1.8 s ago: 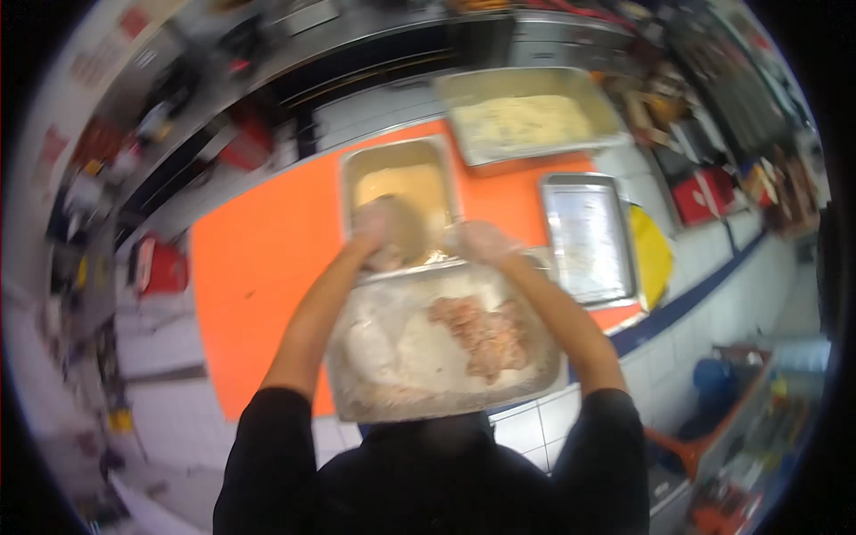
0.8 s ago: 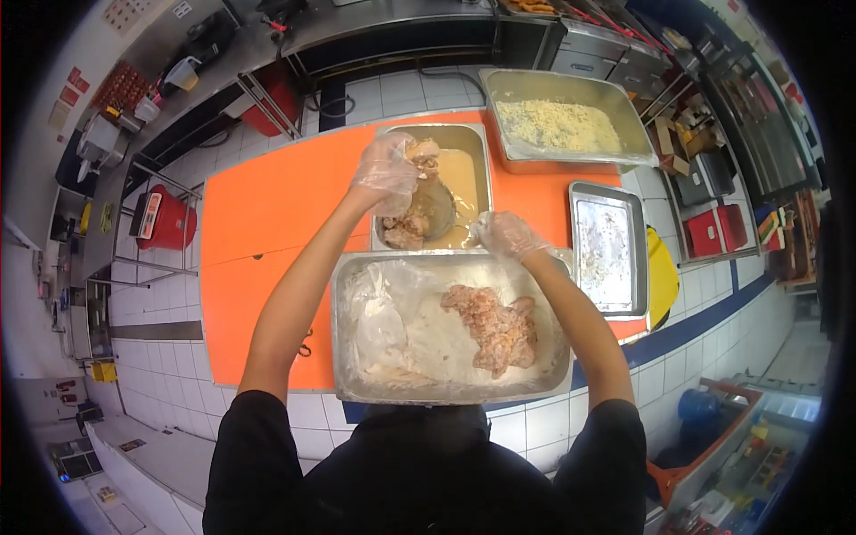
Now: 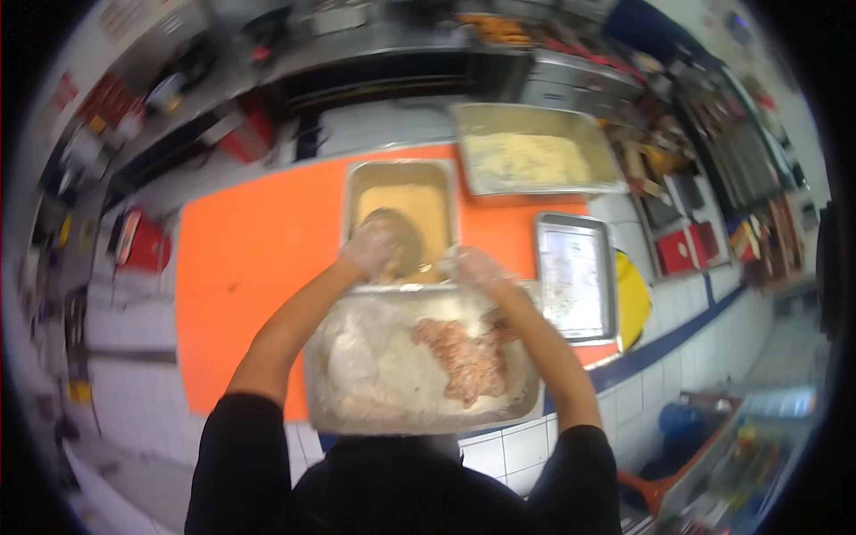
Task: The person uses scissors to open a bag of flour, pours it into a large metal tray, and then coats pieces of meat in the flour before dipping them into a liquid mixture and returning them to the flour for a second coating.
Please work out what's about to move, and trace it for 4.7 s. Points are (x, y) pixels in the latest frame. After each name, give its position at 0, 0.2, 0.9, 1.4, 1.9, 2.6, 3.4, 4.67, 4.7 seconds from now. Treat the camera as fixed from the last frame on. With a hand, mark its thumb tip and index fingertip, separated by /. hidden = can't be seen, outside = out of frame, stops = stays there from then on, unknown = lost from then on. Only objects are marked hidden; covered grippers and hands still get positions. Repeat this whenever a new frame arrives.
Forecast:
metal mesh strainer with wire handle: (397, 242) (377, 252) (376, 245) (412, 186) (424, 242) (400, 229) (386, 232) stops
clear plastic flour bag: (350, 358) (350, 358) (350, 358) (350, 358) (350, 358) (350, 358) (342, 382) (429, 322) (440, 324)
pile of raw meat pieces: (465, 356) (465, 356) (465, 356) (465, 356) (465, 356) (478, 355) (473, 378) stops
handful of raw meat pieces: (379, 251) (361, 258) (374, 224) (483, 328) (480, 331) hidden hidden hidden hidden
left hand: (379, 261)/(389, 247) (377, 268)/(371, 253) (377, 235)/(368, 226) (515, 360)/(511, 358) (516, 374)/(515, 349) (456, 389)/(460, 357) (358, 389)/(349, 369) (430, 342)/(425, 312) (445, 343)/(438, 311)
right hand: (442, 267)/(448, 264) (421, 267)/(432, 266) (423, 267)/(437, 272) (442, 193)/(445, 194) (463, 239)/(474, 239) (442, 252)/(458, 258) (393, 285)/(403, 283) (488, 351)/(484, 343) (488, 349)/(484, 341)

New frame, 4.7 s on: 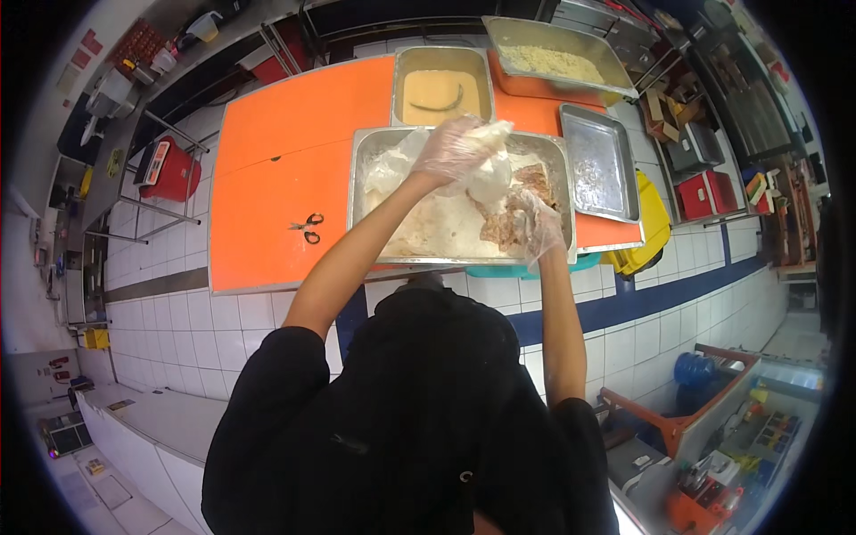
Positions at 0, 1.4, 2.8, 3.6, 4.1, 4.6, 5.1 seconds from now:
clear plastic flour bag: (487, 156) (536, 159) (573, 159) (542, 189) (481, 190) stops
empty clear plastic bag: (391, 167) (391, 167) (391, 167) (413, 169) (445, 166) (459, 185) (463, 185)
left hand: (495, 153)/(488, 133) (513, 170)/(504, 122) (448, 137)/(456, 130) (410, 194)/(420, 177) (461, 203)/(462, 174) (458, 203)/(458, 177) (458, 216)/(461, 167)
right hand: (529, 194)/(525, 191) (568, 131)/(570, 132) (602, 159)/(601, 152) (584, 190)/(585, 186) (461, 183)/(488, 169) (486, 186)/(495, 179) (482, 187)/(479, 181)

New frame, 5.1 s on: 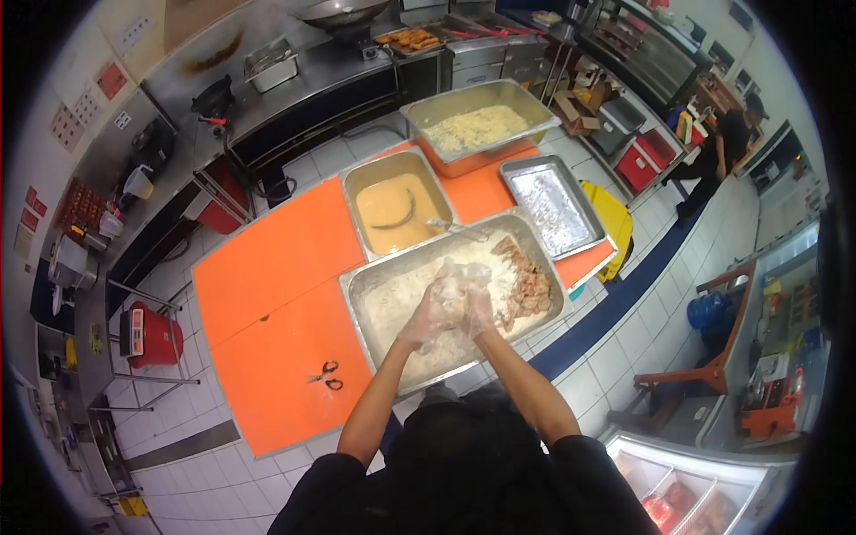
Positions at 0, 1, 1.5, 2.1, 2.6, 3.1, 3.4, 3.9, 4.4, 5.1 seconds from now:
clear plastic flour bag: (460, 288) (384, 322) (386, 334) (514, 318) (606, 155) (604, 199) hidden hidden hidden hidden
empty clear plastic bag: (451, 294) (378, 323) (381, 336) (509, 322) (601, 158) (605, 198) hidden hidden hidden hidden
yellow trash bin lid: (610, 230) (610, 230) (610, 230) (584, 232) (607, 214) (585, 236) (589, 222) (609, 227) (606, 217) (606, 217)
pile of raw meat pieces: (524, 285) (524, 285) (524, 285) (524, 285) (524, 285) (524, 285) (524, 285) (524, 285) (524, 285) (513, 299)
left hand: (459, 324)/(441, 278) (390, 324)/(375, 318) (386, 341)/(383, 334) (539, 324)/(513, 331) (623, 164)/(605, 164) (620, 203)/(609, 198) (646, 192)/(631, 182) (642, 251)/(618, 232) (461, 332)/(430, 336) (480, 326)/(473, 322)
right hand: (465, 286)/(459, 281) (622, 250)/(611, 241) (638, 226)/(629, 229) (609, 203)/(608, 203) (628, 207)/(623, 205) (634, 249)/(625, 243) (625, 233)/(619, 228) (624, 183)/(622, 180) (548, 274)/(527, 263) (488, 290)/(489, 282)

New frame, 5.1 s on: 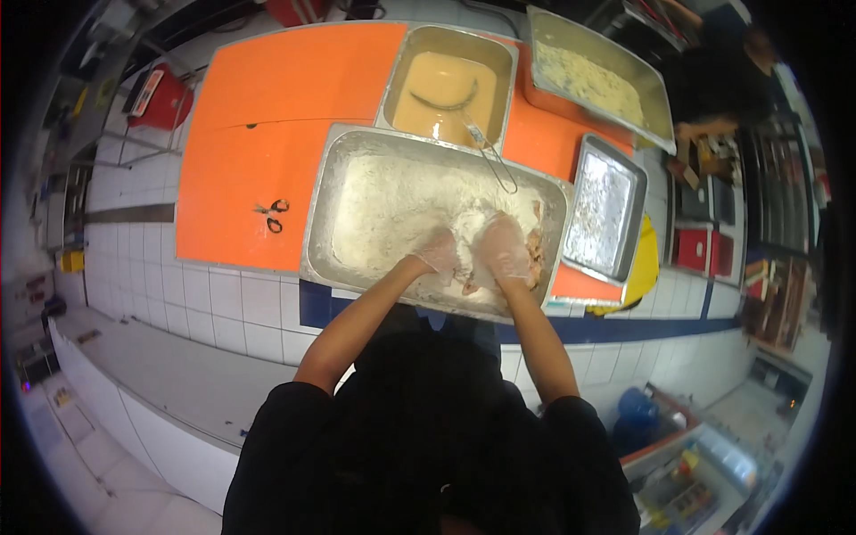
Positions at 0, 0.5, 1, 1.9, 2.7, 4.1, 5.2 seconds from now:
pile of raw meat pieces: (498, 261) (491, 251) (495, 235) (461, 240) (472, 222) (471, 238) (472, 248)
left hand: (447, 262)/(444, 252) (420, 236)/(429, 198) (473, 269)/(477, 241) (433, 231)/(436, 235) (430, 277)/(437, 248) (453, 265)/(458, 254) (435, 271)/(439, 234)
right hand: (479, 235)/(487, 228) (466, 257)/(468, 218) (503, 257)/(522, 237) (428, 245)/(438, 222) (447, 265)/(458, 263) (490, 203)/(503, 217) (470, 283)/(470, 260)

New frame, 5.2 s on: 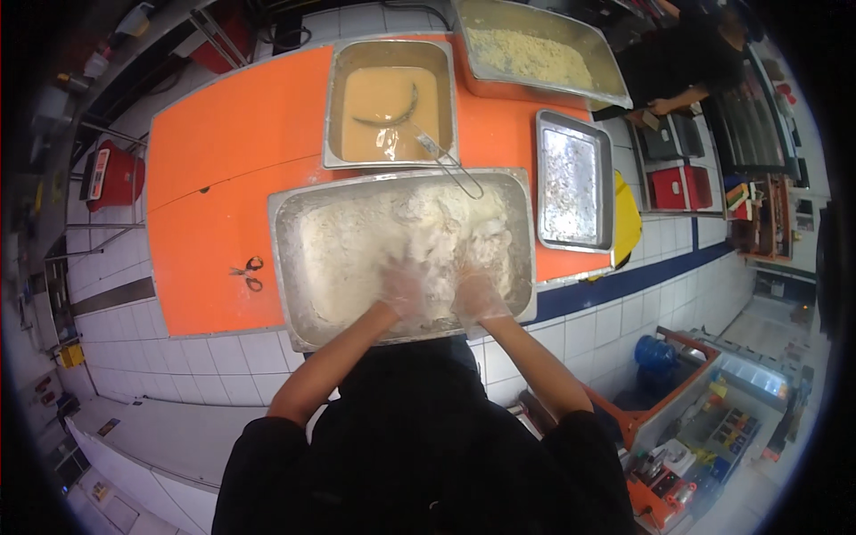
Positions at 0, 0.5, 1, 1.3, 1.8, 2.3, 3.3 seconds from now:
pile of raw meat pieces: (452, 250) (438, 238) (430, 232) (424, 239) (415, 244) (417, 239) (414, 247)
left hand: (422, 284)/(416, 248) (408, 283)/(394, 241) (412, 263)/(399, 228) (395, 265)/(381, 224) (394, 255)/(374, 233) (373, 251)/(370, 219) (385, 265)/(369, 225)
right hand: (460, 285)/(453, 262) (447, 279)/(455, 270) (440, 226)/(446, 212) (433, 252)/(435, 245) (418, 231)/(426, 224) (424, 236)/(427, 223) (420, 275)/(438, 242)

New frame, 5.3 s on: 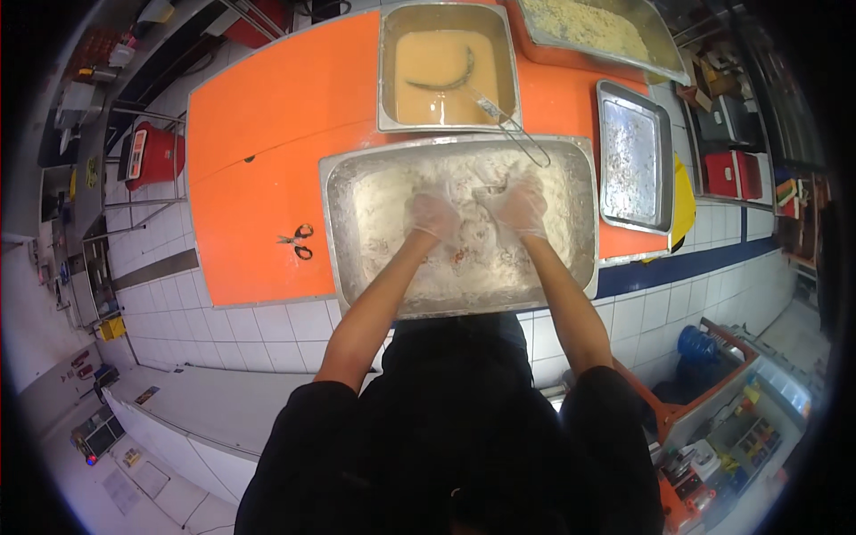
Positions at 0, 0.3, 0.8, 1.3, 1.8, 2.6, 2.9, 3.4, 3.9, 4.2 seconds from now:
pile of raw meat pieces: (475, 214) (473, 216) (460, 219) (463, 210) (472, 198) (473, 203) (452, 220) (480, 201) (468, 203) (475, 196)
left hand: (454, 216)/(433, 178) (449, 203)/(442, 192) (441, 237)/(435, 205) (431, 235)/(428, 203) (437, 216)/(435, 194) (454, 219)/(457, 185) (426, 246)/(421, 224) (446, 229)/(448, 205) (443, 249)/(439, 245) (452, 255)/(447, 231)
right hand: (484, 194)/(514, 178) (475, 201)/(495, 204) (492, 227)/(496, 203) (502, 210)/(518, 202) (469, 219)/(488, 207) (497, 217)/(523, 193) (502, 234)/(518, 204) (515, 231)/(533, 201) (520, 249)/(524, 226) (489, 260)/(486, 216)

